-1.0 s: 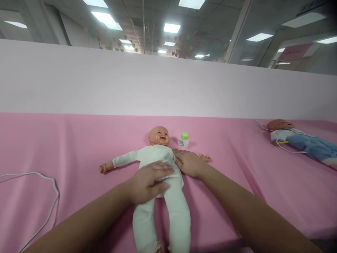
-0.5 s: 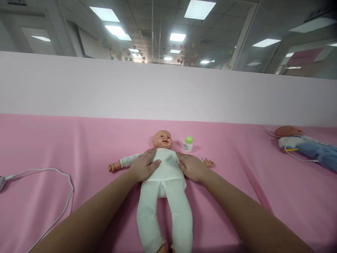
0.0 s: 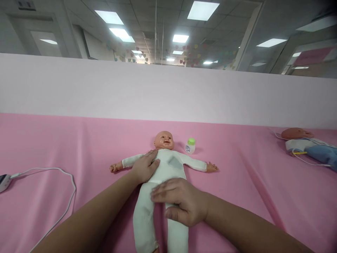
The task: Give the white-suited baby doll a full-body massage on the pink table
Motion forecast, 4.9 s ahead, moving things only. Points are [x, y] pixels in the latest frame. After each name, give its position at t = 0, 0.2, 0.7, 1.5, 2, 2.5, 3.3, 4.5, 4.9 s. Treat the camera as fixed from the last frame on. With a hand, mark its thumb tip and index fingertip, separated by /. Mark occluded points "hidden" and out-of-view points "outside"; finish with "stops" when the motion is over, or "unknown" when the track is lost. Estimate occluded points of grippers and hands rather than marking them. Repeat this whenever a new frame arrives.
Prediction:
left hand: [159, 160]/[157, 151] [159, 161]/[158, 151] [159, 162]/[157, 152] [166, 181]/[174, 167] [141, 161]/[142, 157] [127, 160]/[126, 157] [127, 150]/[125, 149] [125, 151]/[125, 148] [127, 149]/[123, 150]
right hand: [165, 222]/[148, 204] [165, 190]/[158, 166] unknown

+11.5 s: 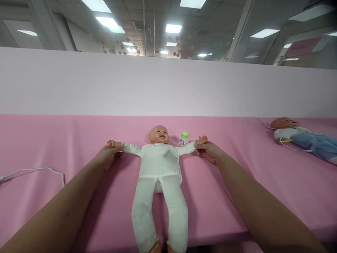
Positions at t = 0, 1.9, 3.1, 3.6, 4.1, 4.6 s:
left hand: [125, 147]/[120, 147] [132, 144]/[131, 142] [128, 145]/[128, 144] [133, 144]/[130, 142] [146, 163]/[155, 160] [132, 144]/[129, 143]
right hand: [194, 145]/[194, 145] [189, 144]/[190, 139] [191, 142]/[197, 135] [189, 142]/[198, 129] [176, 168]/[162, 168] [189, 140]/[193, 133]

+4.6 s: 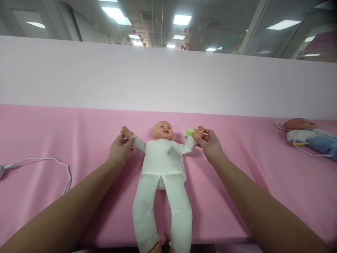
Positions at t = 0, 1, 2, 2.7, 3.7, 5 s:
left hand: [135, 139]/[133, 137] [151, 157]/[158, 153] [132, 139]/[129, 140] [151, 155]/[155, 148] [131, 137]/[129, 139] [134, 139]/[132, 139]
right hand: [195, 137]/[199, 131] [177, 161]/[169, 160] [197, 144]/[200, 143] [179, 163]/[169, 161] [198, 140]/[204, 135] [193, 138]/[198, 133]

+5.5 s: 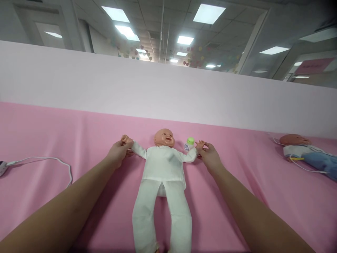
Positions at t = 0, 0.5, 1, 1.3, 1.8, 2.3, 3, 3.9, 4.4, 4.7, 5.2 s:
left hand: [135, 142]/[133, 143] [153, 163]/[157, 159] [148, 152]/[146, 150] [133, 143]/[131, 145] [137, 143]/[134, 143] [153, 162]/[157, 156] [133, 143]/[132, 143] [151, 157]/[153, 152] [149, 154]/[150, 150] [136, 144]/[133, 146] unknown
right hand: [196, 146]/[201, 143] [177, 168]/[169, 165] [184, 156]/[184, 145] [194, 150]/[201, 142] [198, 146]/[206, 137] [178, 168]/[168, 163] [198, 150]/[206, 142] [179, 166]/[174, 161] [181, 162]/[176, 152] [194, 149]/[196, 142] [196, 151]/[199, 148]

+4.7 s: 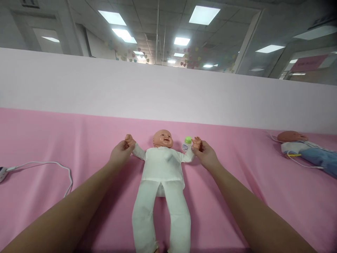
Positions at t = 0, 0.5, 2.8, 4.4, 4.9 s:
right hand: [192, 149]/[194, 142] [195, 151]/[198, 148] [194, 150]/[196, 149] [177, 159]/[174, 148] [196, 149]/[197, 147]

